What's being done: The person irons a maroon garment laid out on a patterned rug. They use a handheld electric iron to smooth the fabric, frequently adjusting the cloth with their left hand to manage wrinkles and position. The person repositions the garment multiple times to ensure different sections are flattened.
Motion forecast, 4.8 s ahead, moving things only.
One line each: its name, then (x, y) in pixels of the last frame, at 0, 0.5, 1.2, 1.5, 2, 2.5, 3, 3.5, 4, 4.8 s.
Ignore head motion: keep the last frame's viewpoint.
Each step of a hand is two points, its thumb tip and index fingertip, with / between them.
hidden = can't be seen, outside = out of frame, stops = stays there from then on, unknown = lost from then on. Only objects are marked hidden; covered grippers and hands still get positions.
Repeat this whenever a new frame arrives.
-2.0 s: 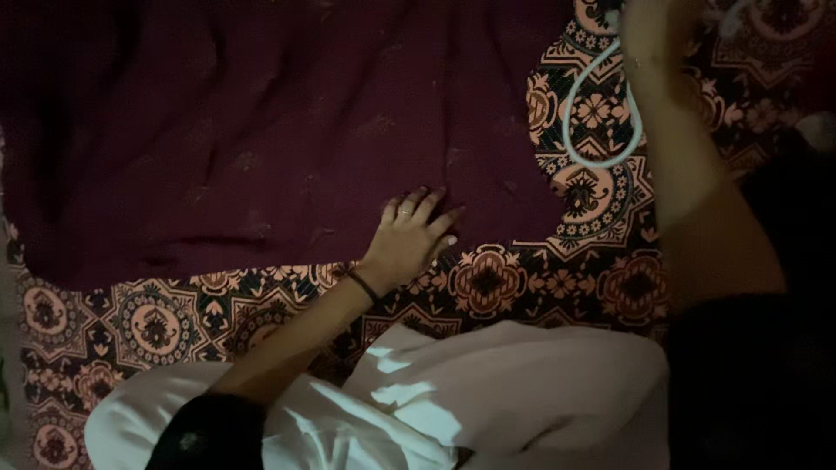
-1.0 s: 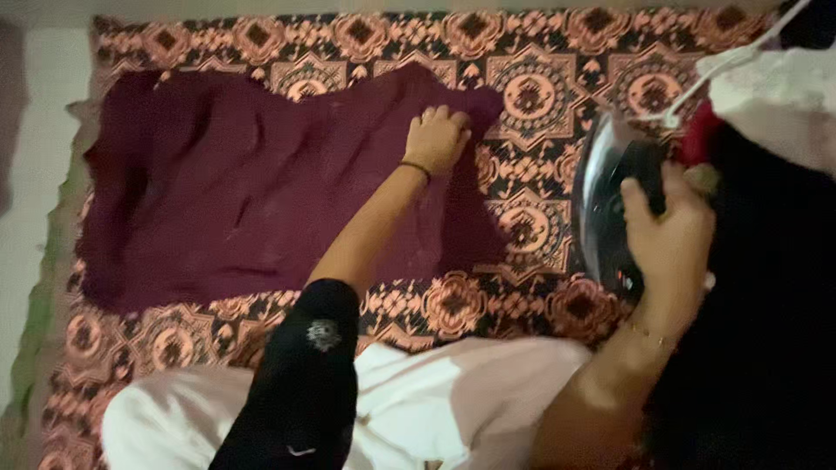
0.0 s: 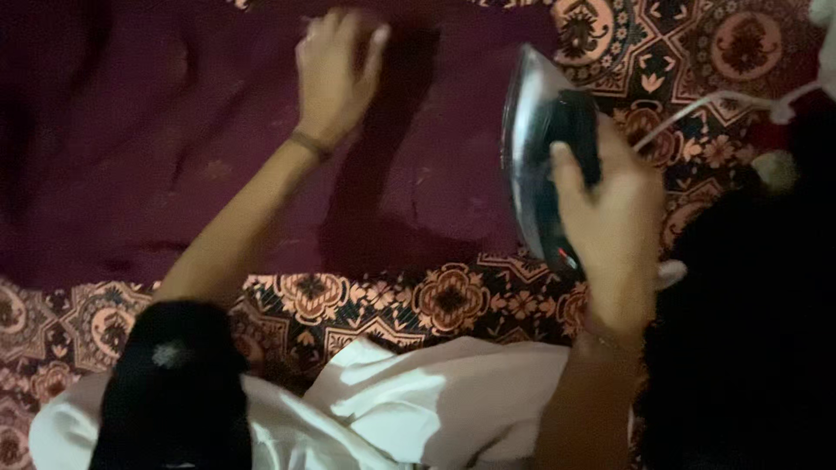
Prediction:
black and silver electric iron: (551, 163) (435, 214) (452, 197) (467, 236) (611, 202) (627, 184) (633, 191) (582, 184) (445, 260) (455, 217)
maroon garment: (248, 137) (248, 137) (248, 137) (248, 137) (253, 162) (248, 160) (251, 159) (245, 161) stops
left hand: (387, 41)/(375, 37) (343, 239)/(325, 203) (296, 226)/(267, 199) (356, 269)/(357, 269) (463, 289)/(468, 272) (503, 252)/(518, 228) (513, 276)/(512, 243) (466, 288)/(461, 270) (328, 298)/(321, 287) (317, 264)/(318, 259)
right hand: (553, 149)/(571, 117) (414, 188)/(442, 157) (428, 180)/(455, 155) (448, 218)/(467, 185) (640, 156)/(671, 121) (658, 151)/(691, 126) (668, 155)/(692, 135) (602, 155)/(632, 125) (427, 249)/(437, 225) (435, 189)/(464, 179)

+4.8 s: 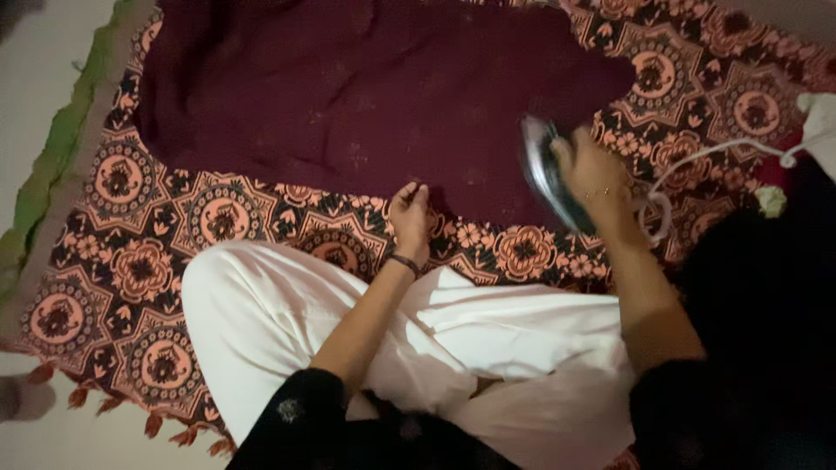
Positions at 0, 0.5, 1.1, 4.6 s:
black and silver electric iron: (559, 174) (568, 101) (542, 158) (519, 166)
left hand: (423, 187)/(419, 186) (443, 187)/(441, 187) (483, 229)/(481, 184) (472, 33)/(459, 18)
right hand: (555, 144)/(574, 146) (577, 74)/(601, 67) (549, 136)/(567, 133) (504, 179)/(515, 161)

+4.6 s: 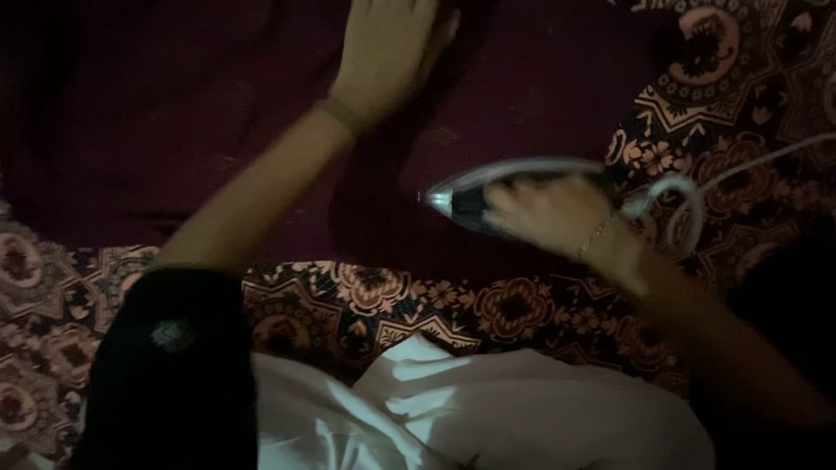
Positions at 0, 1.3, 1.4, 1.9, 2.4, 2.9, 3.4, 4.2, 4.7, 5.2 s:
black and silver electric iron: (512, 198) (464, 179) (475, 117) (461, 148) (519, 149) (533, 150) (768, 200) outside (670, 224) (554, 241)
maroon garment: (313, 104) (313, 104) (313, 104) (313, 104) (313, 104) (313, 104) (313, 104) (411, 164) (419, 125) (414, 104)
left hand: (445, 22)/outside (342, 154)/(316, 107) (345, 155)/(315, 108) (340, 156)/(312, 108) (345, 154)/(315, 106) (340, 150)/(310, 101) (518, 282)/(520, 227) (642, 316)/(643, 278) (239, 188)/(246, 196) (135, 129)/(115, 137)
right hand: (493, 217)/(507, 191) (463, 184)/(474, 174) (487, 101)/(509, 87) (465, 137)/(479, 124) (534, 141)/(551, 127) (545, 141)/(565, 120) (830, 192)/outside outside (694, 215)/(741, 180) (558, 235)/(574, 215)

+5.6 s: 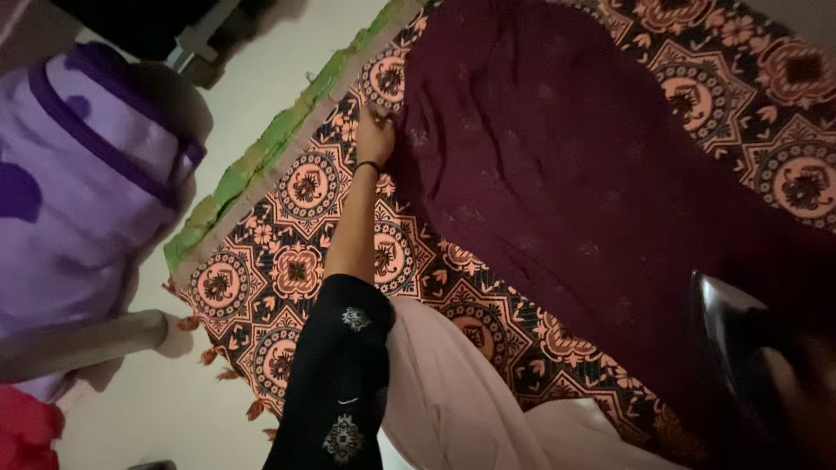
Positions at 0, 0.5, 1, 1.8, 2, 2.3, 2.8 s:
black and silver electric iron: (747, 355) (744, 349) (738, 354) (746, 352) (746, 357) (745, 366) (734, 366)
maroon garment: (594, 196) (612, 199) (586, 201) (592, 190) (596, 200) (596, 201) (579, 204)
left hand: (388, 118)/(380, 110) (398, 97)/(389, 103) (357, 121)/(330, 125) (489, 118)/(489, 106) (431, 94)/(403, 92) (429, 89)/(412, 96) (330, 139)/(313, 141)
right hand: (765, 353)/(793, 352) (770, 365)/(795, 370) (768, 375)/(793, 378) (771, 375)/(796, 378) (766, 378)/(792, 380) (769, 380)/(795, 382) (760, 371)/(790, 373)

